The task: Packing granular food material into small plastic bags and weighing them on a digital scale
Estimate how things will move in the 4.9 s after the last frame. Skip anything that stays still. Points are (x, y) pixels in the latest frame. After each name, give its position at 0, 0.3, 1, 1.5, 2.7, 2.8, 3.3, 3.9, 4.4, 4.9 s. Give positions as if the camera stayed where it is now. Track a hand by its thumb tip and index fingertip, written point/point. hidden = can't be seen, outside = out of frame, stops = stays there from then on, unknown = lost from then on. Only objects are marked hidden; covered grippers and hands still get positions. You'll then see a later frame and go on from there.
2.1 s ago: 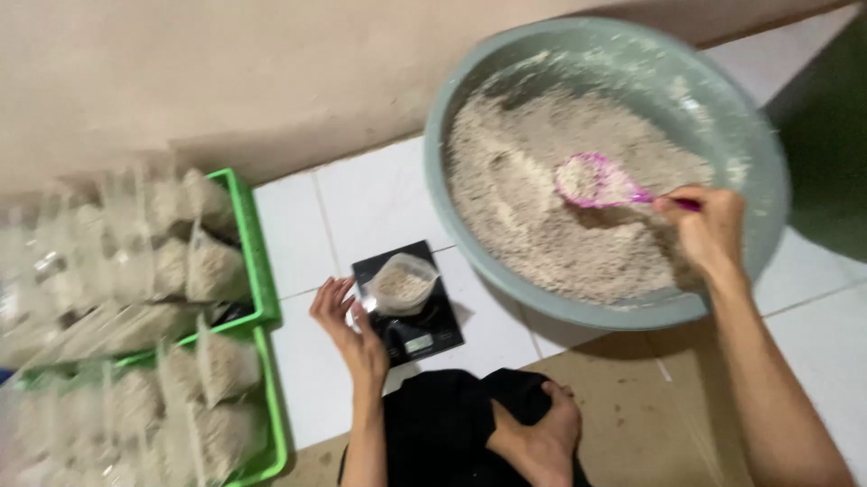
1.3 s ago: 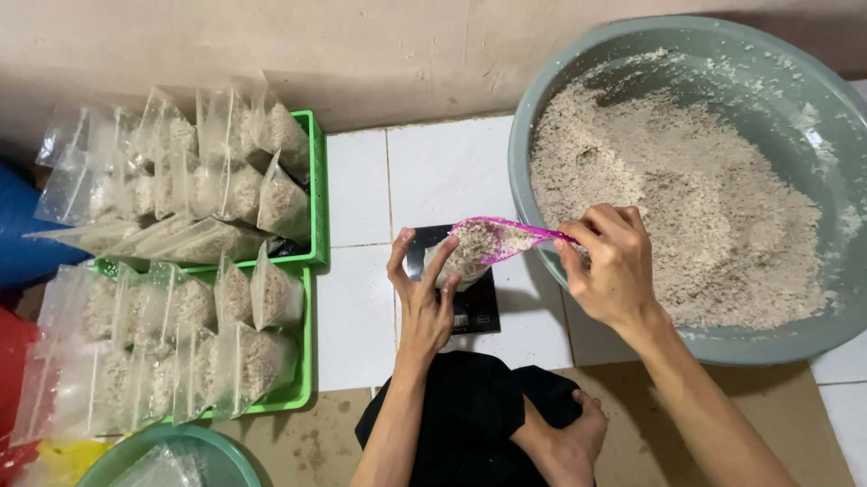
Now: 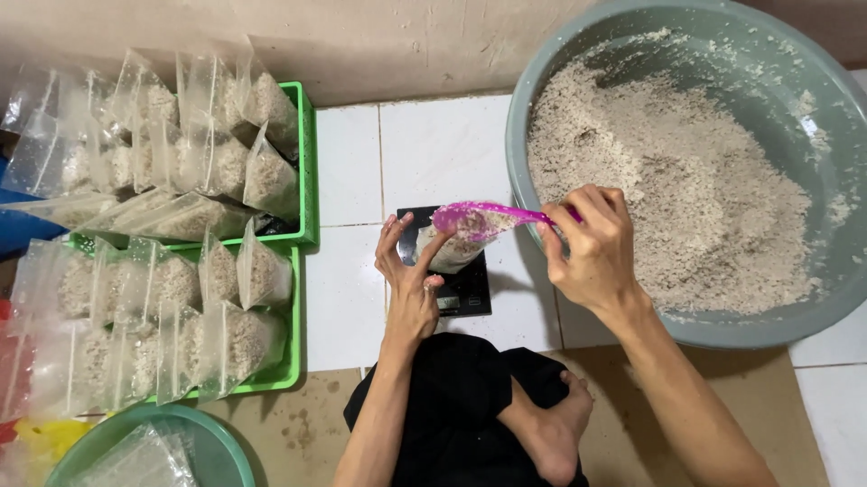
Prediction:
small clear zip bag of granules: (452, 248) (451, 250) (457, 246) (429, 247) (429, 247) (429, 247) (436, 247) (444, 248) stops
left hand: (445, 290)/(454, 230) (453, 290)/(458, 229) (501, 291)/(503, 237) (551, 292)/(529, 226) (529, 275)/(500, 216) (526, 275)/(493, 218) (512, 259)/(511, 207) (458, 284)/(463, 211) (453, 278)/(469, 215) (449, 282)/(461, 226)

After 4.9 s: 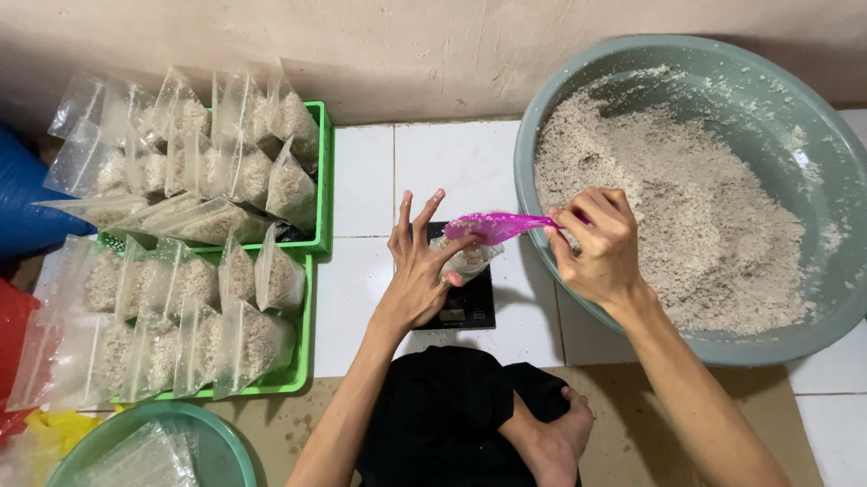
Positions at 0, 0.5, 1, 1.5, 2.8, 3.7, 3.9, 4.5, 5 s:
magenta plastic scoop: (518, 223) (519, 222) (522, 222) (522, 222) (531, 227) (533, 222) (532, 217) (532, 216) (531, 210)
left hand: (468, 287)/(479, 238) (464, 285)/(475, 233) (463, 285)/(475, 243) (459, 302)/(473, 245) (436, 225)/(478, 203) (463, 280)/(482, 224) (485, 279)/(496, 217) (461, 273)/(477, 234) (457, 269)/(479, 228)
right hand: (547, 221)/(551, 223) (548, 221)/(553, 222) (549, 222)/(554, 225) (551, 223)/(553, 222) (560, 231)/(565, 228) (563, 225)/(576, 226) stops

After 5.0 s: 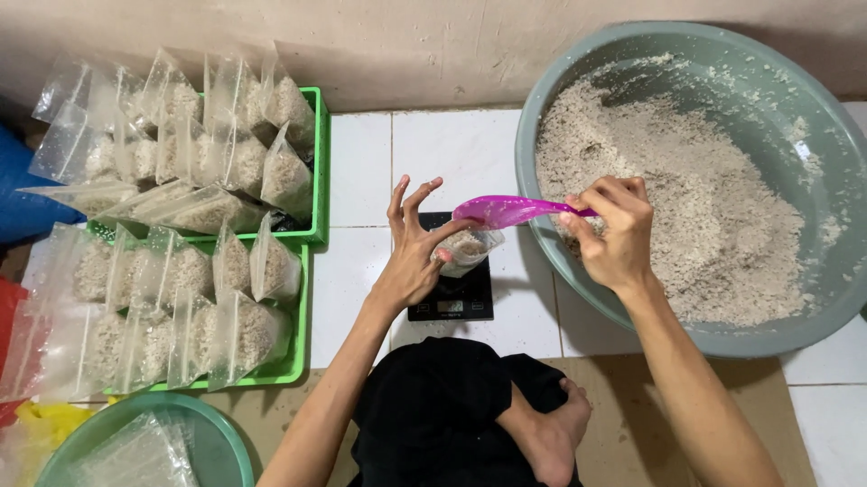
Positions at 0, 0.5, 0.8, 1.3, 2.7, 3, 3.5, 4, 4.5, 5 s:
magenta plastic scoop: (528, 208) (532, 211) (531, 214) (534, 210) (815, 227) stops
left hand: (453, 267)/(475, 224) (453, 274)/(479, 231) (415, 253)/(451, 209) (430, 244)/(465, 231) (621, 181)/(633, 210) (679, 131)/(668, 136) (672, 135)/(686, 154) (681, 127)/(696, 150) (681, 137)/(705, 159) (715, 163)/(707, 194)
right hand: (554, 210)/(574, 217) (557, 212)/(575, 220) (559, 216)/(579, 224) (563, 214)/(572, 219) (724, 251)/(714, 193) (654, 265)/(650, 195) (680, 248)/(713, 162) (670, 248)/(693, 175) (686, 250)/(724, 164) (695, 251)/(672, 232)

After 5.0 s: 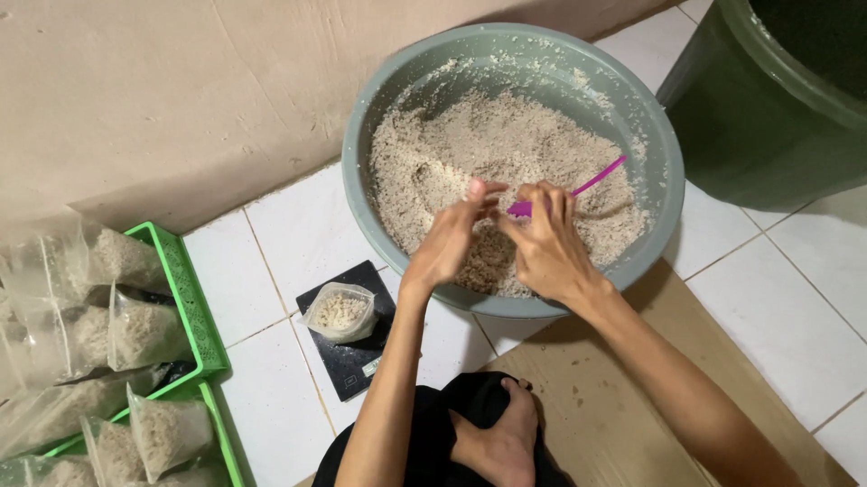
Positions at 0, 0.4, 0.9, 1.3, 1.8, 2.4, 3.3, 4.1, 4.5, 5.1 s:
left hand: (481, 174)/(505, 189) (489, 215)/(496, 203) (499, 207)/(483, 159) (508, 214)/(501, 175) (508, 225)/(508, 189) (462, 181)/(523, 166) (486, 155)/(480, 132) (505, 153)/(457, 105) (486, 159)/(471, 141) (528, 189)/(511, 139)
right hand: (529, 233)/(505, 226) (554, 229)/(533, 226) (556, 243)/(507, 189) (548, 260)/(495, 219) (560, 247)/(530, 214) (536, 241)/(545, 161) (492, 174)/(500, 117) (459, 196)/(475, 148) (639, 157)/(570, 90) (668, 143)/(626, 72)

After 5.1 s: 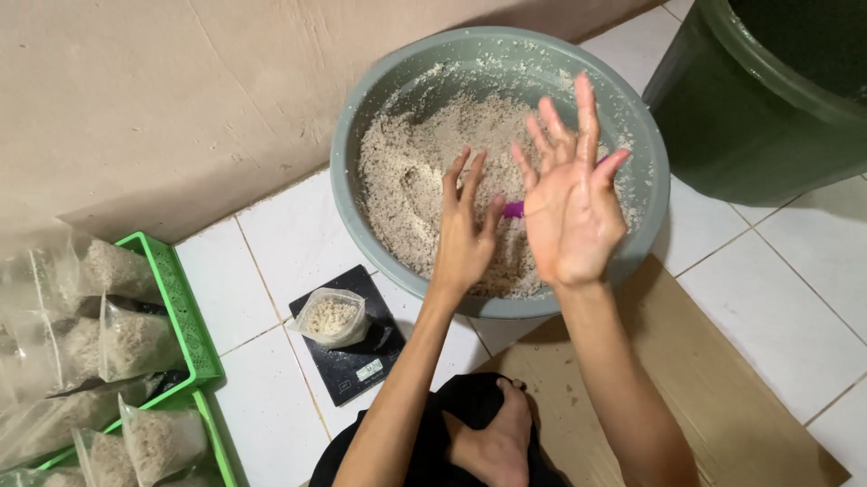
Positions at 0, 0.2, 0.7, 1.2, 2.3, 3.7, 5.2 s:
small clear zip bag of granules: (332, 318) (332, 318) (332, 318) (332, 318) (302, 348) (295, 357) (294, 360)
left hand: (506, 194)/(487, 145) (482, 156)/(476, 119) (474, 167)/(417, 130) (530, 187)/(512, 127) (355, 357)/(269, 339) (351, 351)/(269, 346) (315, 387)/(263, 353)
right hand: (632, 148)/(592, 77) (599, 150)/(557, 79) (589, 157)/(527, 103) (613, 151)/(532, 88) (344, 359)/(359, 365) (339, 375)/(337, 350) (329, 371)/(338, 364)

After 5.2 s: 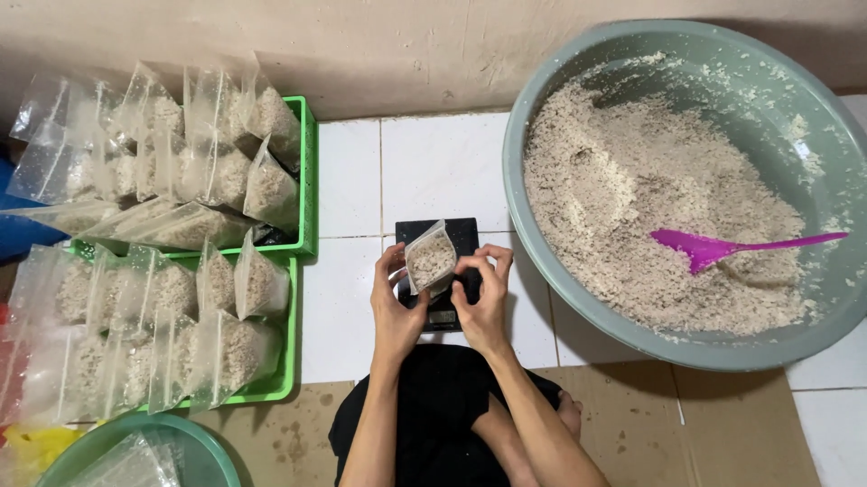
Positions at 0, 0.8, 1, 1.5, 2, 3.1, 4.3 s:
small clear zip bag of granules: (431, 260) (429, 259) (430, 258) (425, 257) (450, 243) (428, 263) (439, 255)
left hand: (430, 292)/(402, 242) (431, 279)/(399, 243) (435, 277)/(402, 246) (437, 277)/(415, 255) (592, 243)/(585, 202) (406, 286)/(404, 283) (431, 297)/(426, 249)
right hand: (451, 284)/(462, 281) (467, 285)/(470, 285) (468, 284)/(470, 285) (463, 286)/(465, 285) (580, 270)/(576, 274) (451, 246)/(449, 241) (449, 299)/(451, 257)

